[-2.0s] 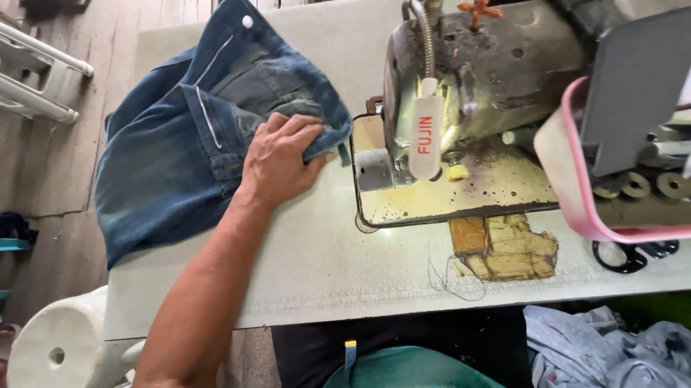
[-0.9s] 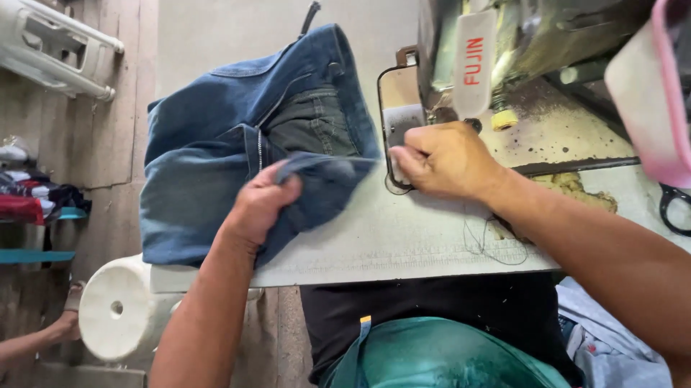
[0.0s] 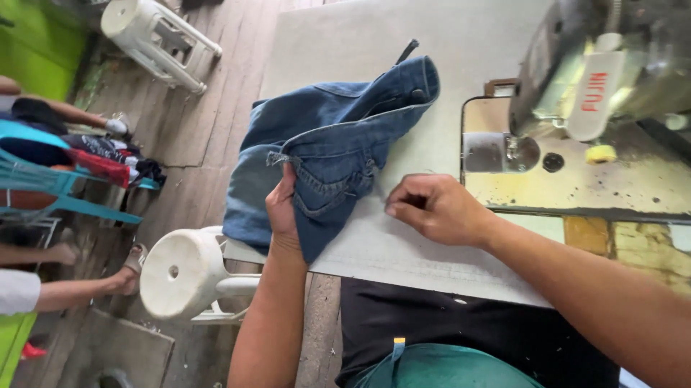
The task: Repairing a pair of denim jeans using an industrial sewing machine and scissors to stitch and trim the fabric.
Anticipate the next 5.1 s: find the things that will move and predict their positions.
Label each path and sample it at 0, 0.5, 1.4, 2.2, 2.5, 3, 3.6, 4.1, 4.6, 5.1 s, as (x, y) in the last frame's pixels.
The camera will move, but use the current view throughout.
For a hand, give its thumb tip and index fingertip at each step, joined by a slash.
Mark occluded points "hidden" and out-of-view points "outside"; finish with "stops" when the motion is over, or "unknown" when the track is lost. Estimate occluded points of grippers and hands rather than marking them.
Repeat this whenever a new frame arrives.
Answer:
blue denim jeans: (324, 156) (324, 156) (331, 158) (333, 165) (309, 173) (265, 223) (292, 221) (301, 201) (294, 197) (293, 194)
left hand: (279, 171)/(299, 166) (299, 178)/(316, 169) (330, 175)/(339, 167) (306, 162)/(325, 155) (265, 148)/(294, 132) (184, 209)/(204, 200) (270, 216)/(200, 235) (344, 213)/(341, 236) (368, 218)/(363, 236) (372, 214)/(367, 232)
right hand: (389, 206)/(385, 204) (423, 164)/(414, 163) (438, 182)/(439, 182) (427, 182)/(426, 185) (402, 165)/(407, 171) (373, 171)/(385, 181) (408, 140)/(412, 146) (371, 242)/(364, 232) (370, 265)/(359, 273) (370, 244)/(373, 252)

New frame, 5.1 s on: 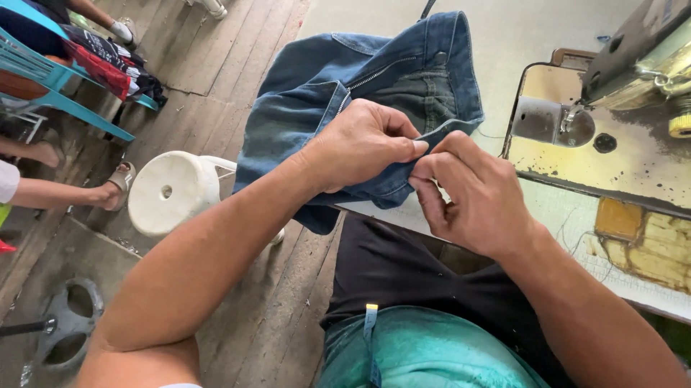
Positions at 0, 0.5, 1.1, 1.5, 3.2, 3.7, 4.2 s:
blue denim jeans: (351, 102) (359, 98) (362, 109) (355, 115) (370, 119) (362, 121) (376, 113)
large black scissors: hidden hidden hidden hidden outside outside (602, 270)
left hand: (426, 145)/(416, 162) (420, 153)/(427, 146) (385, 190)/(388, 181) (371, 177)/(389, 171) (449, 164)/(455, 171) (443, 172)/(449, 177) (446, 168)/(454, 174)
right hand: (422, 171)/(423, 180) (438, 195)/(443, 194) (422, 175)/(412, 171) (405, 193)/(404, 203) (568, 210)/(571, 190) unknown

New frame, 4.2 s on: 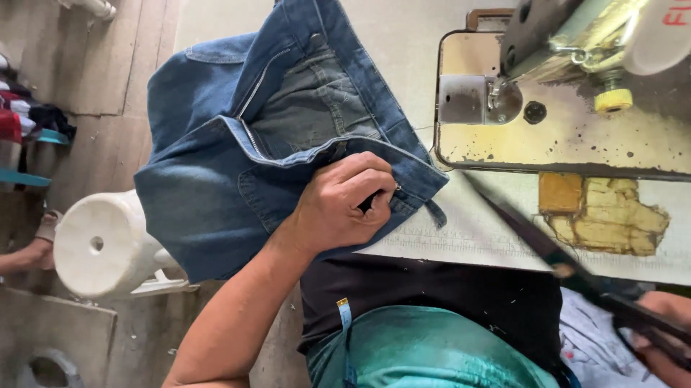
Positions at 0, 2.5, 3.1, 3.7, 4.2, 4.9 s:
blue denim jeans: (281, 140) (279, 151) (297, 173) (306, 158) (337, 149) (338, 144)
large black scissors: (561, 267) hidden hidden (674, 108) stops
left hand: (379, 185)/(389, 192) (404, 209)/(409, 187) (216, 145)/(212, 157) (386, 171)/(381, 151) (399, 223)/(397, 227) (387, 215)/(393, 225)
right hand: (665, 325)/(654, 357) (443, 203)/(408, 146) (428, 239)/(423, 219) (419, 231)/(404, 190) (423, 202)/(399, 198) (411, 220)/(404, 214)

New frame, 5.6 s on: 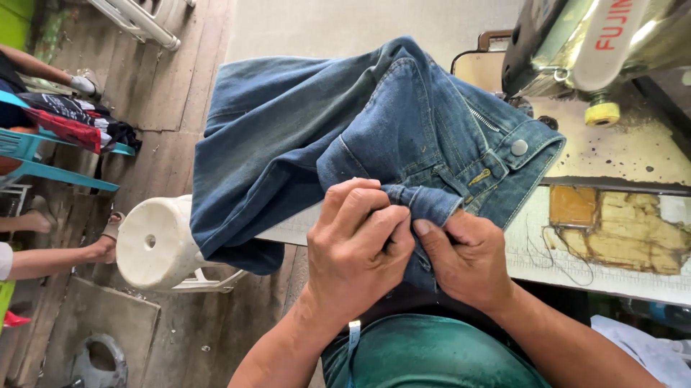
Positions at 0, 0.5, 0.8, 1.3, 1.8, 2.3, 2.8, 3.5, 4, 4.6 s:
left hand: (400, 210)/(407, 215) (388, 202)/(388, 203) (402, 211)/(406, 207) (391, 217)/(396, 224) (406, 210)/(409, 209) (401, 203)/(407, 207) (406, 207)/(409, 199) (397, 215)/(402, 209) (360, 194)/(360, 197) (389, 196)/(391, 210)
right hand: (429, 225)/(423, 216) (421, 218)/(414, 206) (419, 214)/(412, 201) (424, 206)/(417, 216) (425, 213)/(416, 195) (416, 210)/(415, 198) (419, 211)/(417, 194) (419, 214)/(411, 195) (426, 201)/(441, 226) (419, 203)/(429, 227)

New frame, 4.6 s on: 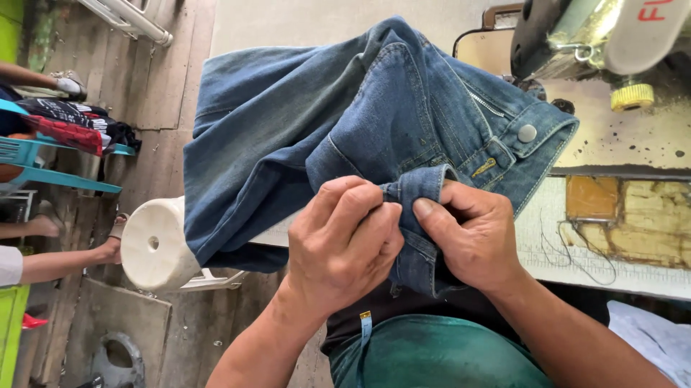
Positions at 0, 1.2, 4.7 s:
left hand: (383, 203)/(387, 217) (385, 198)/(389, 195) (365, 213)/(374, 224)
right hand: (420, 203)/(432, 228) (416, 207)/(404, 195) (633, 365)/outside

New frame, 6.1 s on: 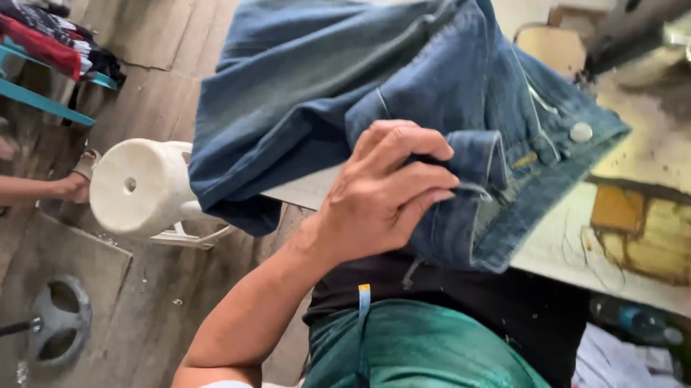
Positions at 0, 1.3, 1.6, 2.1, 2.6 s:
blue denim jeans: (399, 113) (409, 109) (412, 114) stops
left hand: (446, 185)/(451, 184) (418, 208)/(420, 219) (442, 227)/(443, 224) (435, 212)/(435, 213) (435, 214)/(433, 211)
right hand: (620, 304)/(604, 234) (468, 207)/(454, 204) (468, 201)/(464, 215) (465, 197)/(478, 226) (463, 197)/(466, 219)

